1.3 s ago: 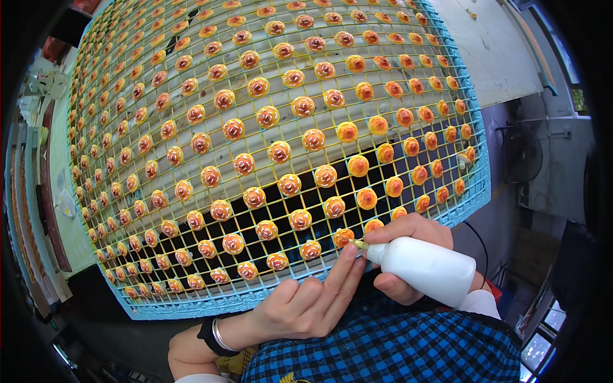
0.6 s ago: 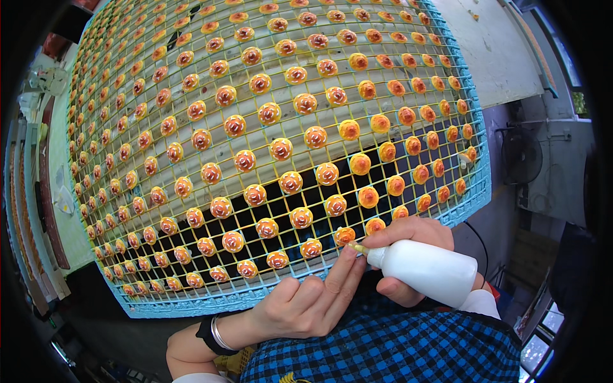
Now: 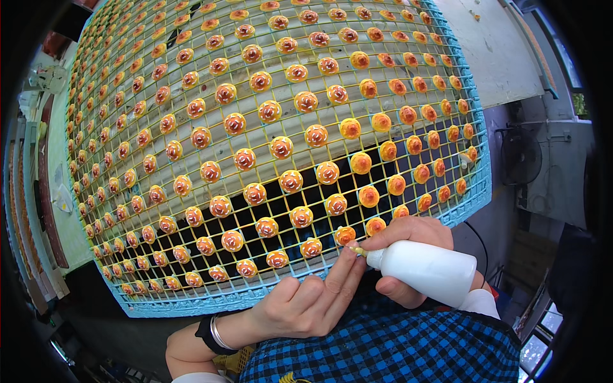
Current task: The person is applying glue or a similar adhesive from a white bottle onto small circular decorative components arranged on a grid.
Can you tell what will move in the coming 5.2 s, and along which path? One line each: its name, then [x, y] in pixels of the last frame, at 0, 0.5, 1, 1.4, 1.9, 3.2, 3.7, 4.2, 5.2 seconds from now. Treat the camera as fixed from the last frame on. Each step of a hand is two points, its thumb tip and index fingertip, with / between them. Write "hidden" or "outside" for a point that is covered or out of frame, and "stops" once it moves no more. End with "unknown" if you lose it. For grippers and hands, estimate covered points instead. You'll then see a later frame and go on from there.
white glue bottle with yellow nozzle: [424, 270] [432, 270] [432, 268] [439, 263] [439, 259] [430, 262] [435, 259] [435, 261] [434, 265]
right hand: [371, 285]/[378, 248] [382, 287]/[385, 248] [379, 282]/[387, 247] [386, 279]/[394, 244] [386, 279]/[392, 238] [377, 279]/[382, 237] [380, 277]/[385, 237] [381, 280]/[386, 238] [381, 289]/[386, 242]

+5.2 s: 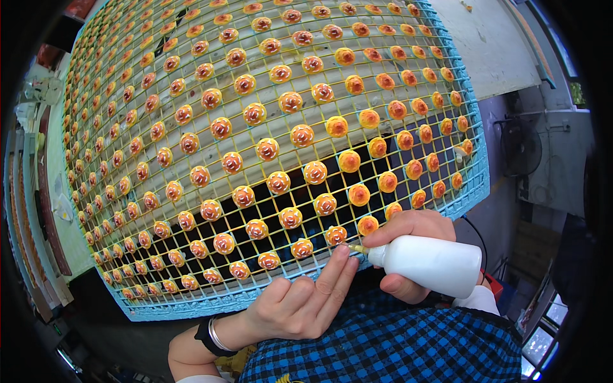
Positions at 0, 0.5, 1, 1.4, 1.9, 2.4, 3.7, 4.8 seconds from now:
white glue bottle with yellow nozzle: [428, 264] [428, 263] [430, 263] [422, 268] [422, 268] [486, 230] [496, 68] outside
blue-framed wire grid tray of orange flower ornaments: [249, 126] [249, 126] [249, 126] [249, 126] [249, 126] [246, 126] [250, 94] [243, 92]
right hand: [374, 289]/[379, 242] [374, 284]/[380, 242] [375, 282]/[381, 241] [364, 288]/[371, 239] [364, 287]/[371, 241] [478, 252]/[439, 190] [505, 56]/[473, 45] outside/[409, 10]

